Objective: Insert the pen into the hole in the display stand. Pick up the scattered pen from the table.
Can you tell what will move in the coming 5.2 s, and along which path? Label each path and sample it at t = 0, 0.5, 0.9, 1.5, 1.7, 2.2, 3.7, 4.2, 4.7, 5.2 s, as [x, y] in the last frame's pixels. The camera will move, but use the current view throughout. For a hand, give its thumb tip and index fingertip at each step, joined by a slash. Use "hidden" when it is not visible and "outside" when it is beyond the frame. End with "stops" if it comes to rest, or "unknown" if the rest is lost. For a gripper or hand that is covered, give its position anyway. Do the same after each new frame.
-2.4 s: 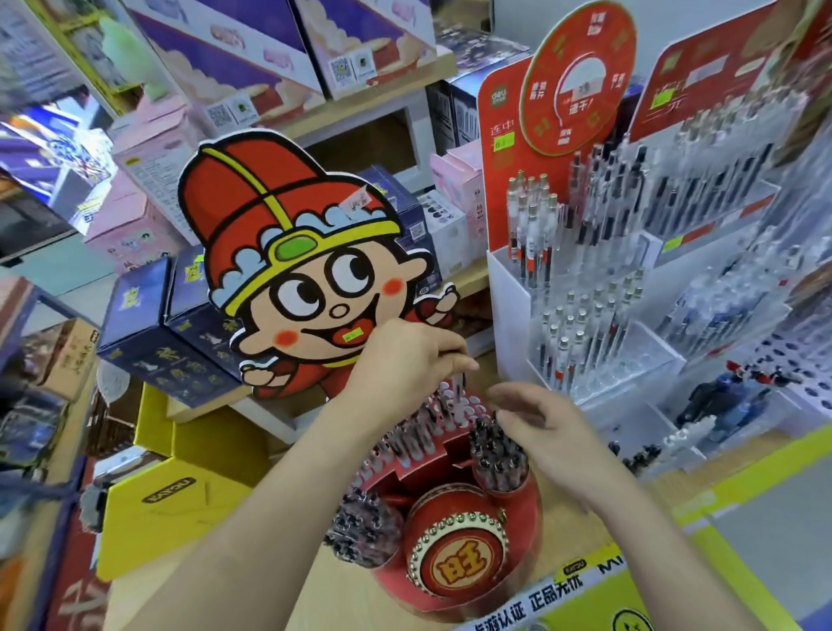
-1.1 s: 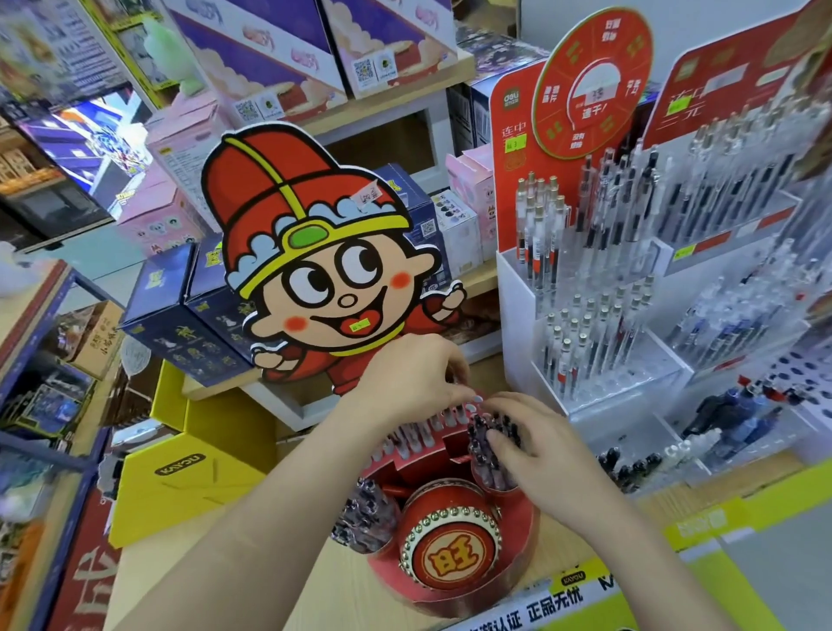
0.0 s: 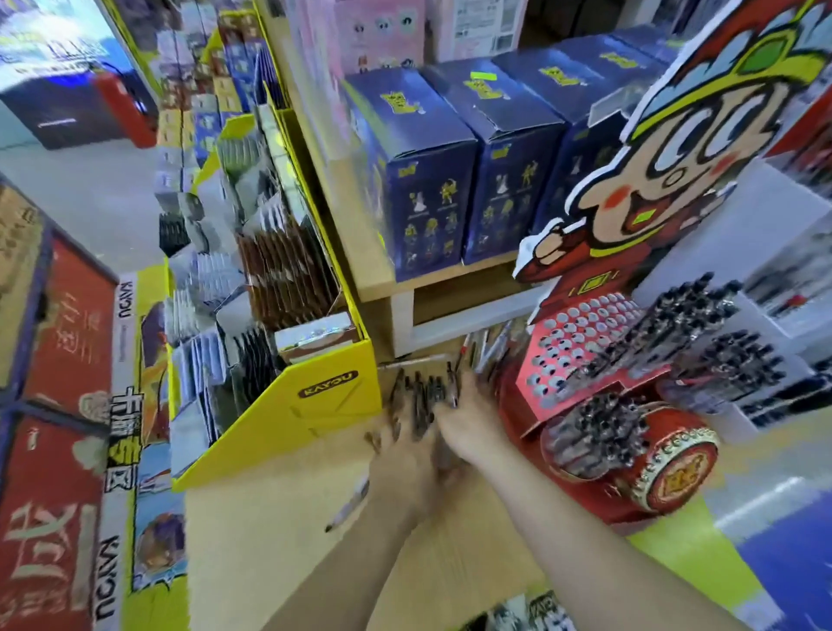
bunch of white and grey pens: [481, 354] [472, 360] [444, 399] [450, 416] [446, 403] [439, 420] [601, 447] outside outside outside
bunch of grey-grip pens: [422, 397] [410, 409] [414, 428] [398, 437] [395, 437] [396, 438] [454, 550] hidden hidden hidden
white pen: hidden hidden hidden hidden hidden hidden [541, 494] outside outside outside
left hand: [456, 459]/[438, 401] [427, 471]/[426, 430] [409, 450]/[407, 416] [337, 530]/[340, 515] [328, 528]/[332, 499] [342, 512]/[350, 491] [541, 383]/[527, 390] outside outside outside
right hand: [435, 403]/[450, 365] [427, 397]/[438, 385] [424, 480]/[441, 422] [449, 472]/[473, 456] [432, 424]/[468, 414] [434, 450]/[445, 459] [541, 466]/[508, 458] outside outside outside

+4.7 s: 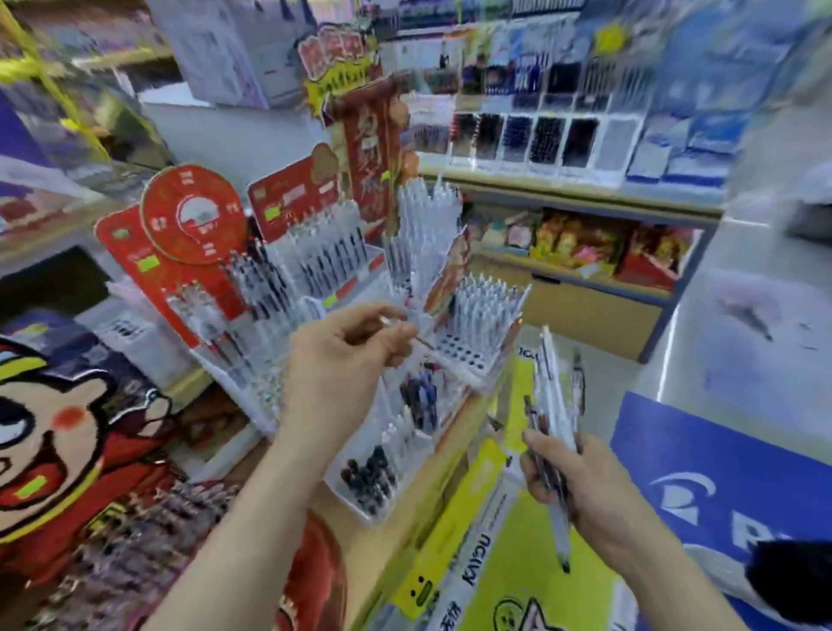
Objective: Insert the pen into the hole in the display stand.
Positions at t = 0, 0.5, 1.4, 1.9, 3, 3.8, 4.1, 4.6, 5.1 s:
bunch of white and grey pens: [555, 423] [571, 329] [545, 262] [539, 247] [527, 260] [446, 287] [437, 309] [434, 311] [423, 306]
white pen: [413, 338] [453, 305] [459, 320] [461, 308] hidden hidden hidden hidden hidden
clear pen with orange band: hidden hidden hidden [526, 247] [459, 228] [332, 310] [337, 336] [335, 333] [344, 348]
left hand: [406, 326]/[407, 322] [449, 285]/[445, 289] [441, 320]/[454, 306] [447, 302]/[456, 293] [443, 204]/[441, 211] [303, 290]/[303, 286] [326, 310]/[324, 311] [326, 304]/[320, 317] [341, 315]/[328, 326]
right hand: [520, 436]/[523, 450] [547, 336]/[551, 347] [530, 274]/[517, 281] [532, 250]/[510, 270] [524, 266]/[503, 292] [434, 296]/[435, 310] [424, 326]/[426, 330] [423, 333]/[429, 338] [414, 323]/[415, 346]

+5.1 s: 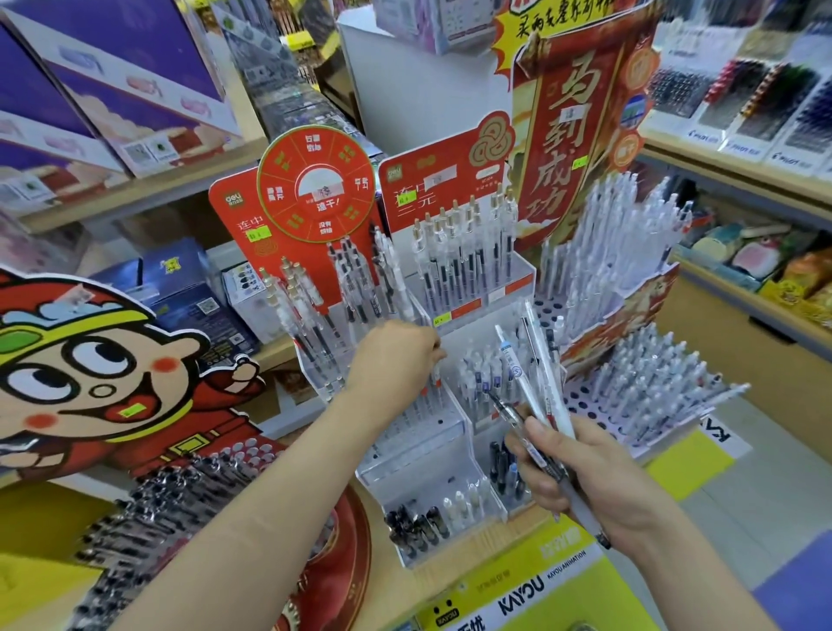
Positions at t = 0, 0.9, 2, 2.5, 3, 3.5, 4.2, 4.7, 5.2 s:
bunch of white and grey pens: [546, 406] [559, 411] [696, 414] [711, 438] [740, 431] [793, 465] [784, 446] [762, 438] [771, 447]
white pen: hidden [509, 365] [646, 431] [622, 367] [670, 417] [629, 405] [623, 423] hidden hidden
white pen with pale blue clip: hidden hidden [698, 386] [652, 351] [702, 422] [745, 459] [728, 438] [703, 429] [633, 367]
left hand: [445, 342]/[428, 346] [494, 319]/[487, 309] [683, 341]/[682, 326] [626, 271]/[652, 277] [681, 353]/[675, 343] [645, 385]/[646, 385] [637, 407]/[634, 403] [669, 358]/[679, 359] [622, 328]/[632, 320]
right hand: [520, 428]/[515, 442] [536, 390]/[505, 420] [675, 431]/[650, 413] [692, 456]/[677, 452] [678, 442]/[706, 461] [736, 457]/[720, 452] [731, 430]/[703, 443] [708, 439]/[697, 436] [734, 426]/[712, 412]

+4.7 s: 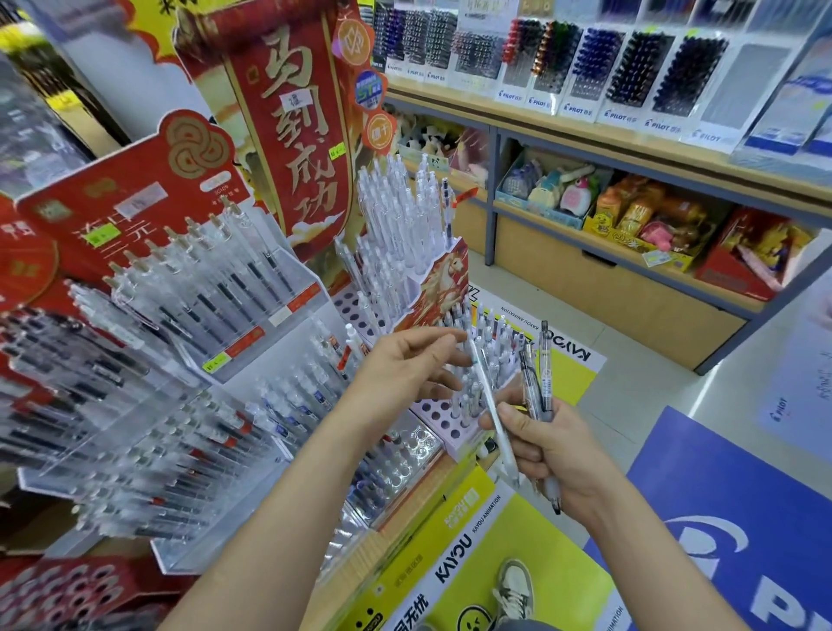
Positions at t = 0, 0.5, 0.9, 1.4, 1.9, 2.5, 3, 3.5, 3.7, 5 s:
bunch of white and grey pens: [538, 397] [555, 397] [547, 404] [542, 403] [527, 401] [489, 413] [428, 444] [312, 472] [291, 468] [332, 438]
white pen with pale blue clip: [491, 403] [419, 362] [432, 381] [439, 390] [439, 389] hidden hidden hidden hidden hidden
clear pen with orange band: hidden hidden hidden [513, 394] [490, 392] [446, 406] [375, 452] [261, 494] [232, 493] [231, 448]
left hand: [449, 343]/[463, 339] [402, 324]/[408, 314] [434, 361]/[431, 345] [434, 379]/[447, 372] [436, 371]/[446, 361] [443, 353]/[432, 348] [391, 373]/[384, 373] [212, 405]/[216, 428] [181, 433]/[187, 443] [237, 404]/[227, 413]
right hand: [497, 411]/[492, 410] [526, 385]/[509, 377] [524, 388]/[498, 387] [513, 403]/[511, 398] [499, 402]/[484, 414] [458, 411]/[437, 432] [388, 453]/[385, 480] [276, 498]/[272, 491] [254, 490]/[248, 502] [308, 440]/[286, 445]

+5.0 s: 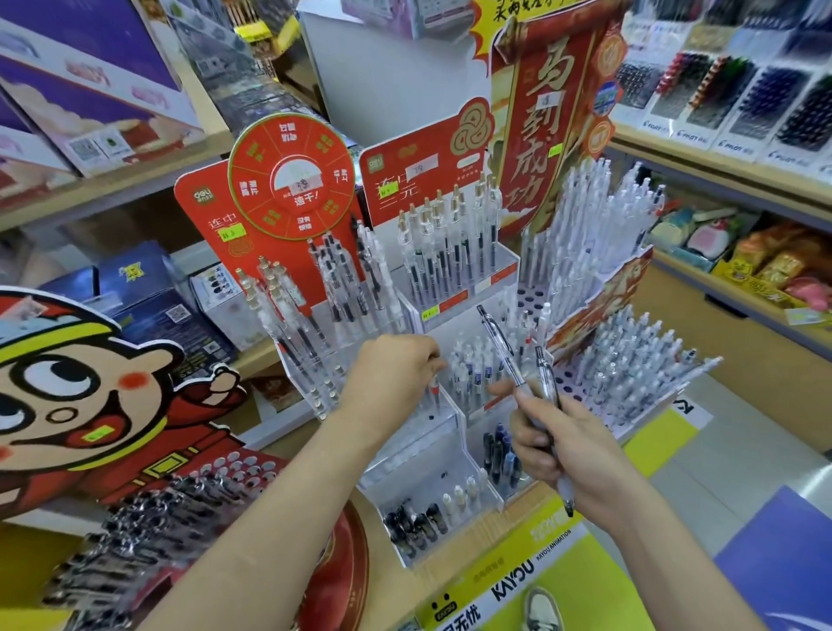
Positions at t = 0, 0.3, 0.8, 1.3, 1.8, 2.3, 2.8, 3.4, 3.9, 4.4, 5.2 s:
bunch of white and grey pens: [536, 397] [526, 400] [515, 406] [456, 434] hidden hidden hidden hidden hidden hidden hidden
clear pen with grey grip: [507, 358] [490, 367] [478, 368] [420, 403] [175, 490] [100, 533] [92, 511] [107, 491] [137, 472] [225, 458] [250, 493]
grey-grip pen with black clip: [555, 429] [546, 433] [534, 440] [476, 461] [421, 545] [298, 432] [257, 471] [256, 466] [270, 491] hidden hidden
left hand: [447, 351]/[430, 358] [446, 351]/[428, 358] [446, 359]/[422, 348] [388, 348]/[394, 350] [140, 467]/[143, 456] [47, 497]/[53, 480] [77, 467]/[70, 462] [113, 444]/[101, 435] [128, 438]/[118, 425] [223, 431]/[233, 419] [260, 461]/[257, 463]
right hand: [515, 393]/[487, 395] [506, 401]/[476, 413] [493, 399]/[465, 424] [434, 421]/[402, 446] [382, 480]/[356, 527] [286, 428]/[283, 423] [255, 443]/[267, 436] [240, 460]/[259, 449] [265, 490]/[265, 493] [261, 450]/[231, 429] [282, 485]/[272, 474]

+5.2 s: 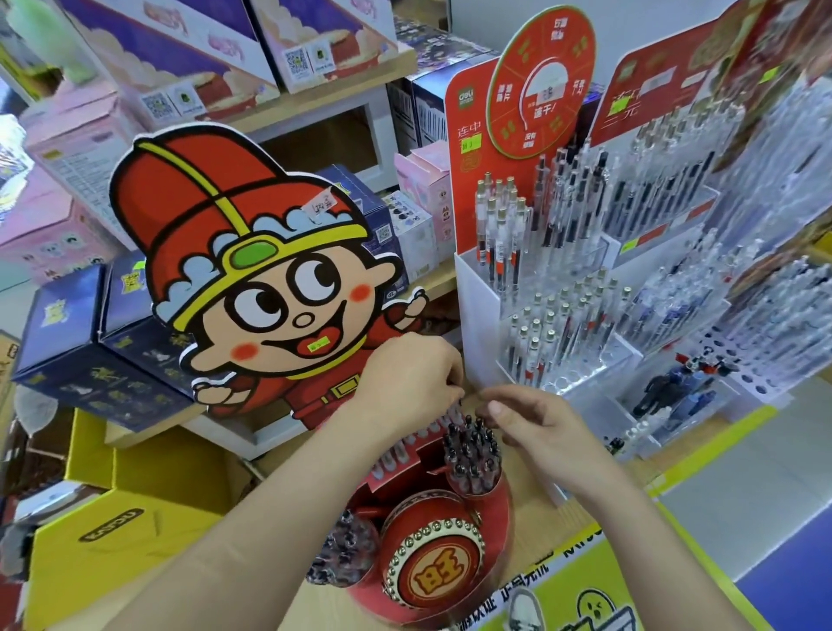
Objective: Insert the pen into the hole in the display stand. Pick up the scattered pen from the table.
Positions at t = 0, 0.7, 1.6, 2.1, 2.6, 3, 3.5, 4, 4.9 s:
bunch of grey-grip pens: hidden [235, 600] [237, 518] [236, 542] [202, 579] [205, 602] outside stops
slim white pen: hidden hidden [233, 493] [256, 482] [257, 531] [253, 544] [247, 552] [138, 599] [263, 572]
pen with red band: hidden [274, 581] [274, 581] [208, 502] [200, 547] [181, 563] [122, 607] outside outside
clear pen with grey grip: hidden hidden hidden hidden hidden [200, 580] [171, 586] outside [128, 549]
clear pen with grey grip: hidden hidden hidden hidden hidden [210, 581] [184, 575] [113, 616] [252, 583]
left hand: [463, 381]/[458, 383] [303, 401]/[314, 382] [290, 586]/[257, 525] outside/[239, 581] outside/[200, 604] [190, 616]/[193, 606] [181, 611]/outside outside/[104, 576] [101, 507]/[99, 493]
right hand: [487, 404]/[473, 394] [447, 376]/[428, 372] [247, 541]/[271, 492] [263, 501]/[284, 496] [262, 565]/[279, 544] [276, 576]/[283, 527] [238, 581]/[238, 593] outside [247, 599]/[231, 610]

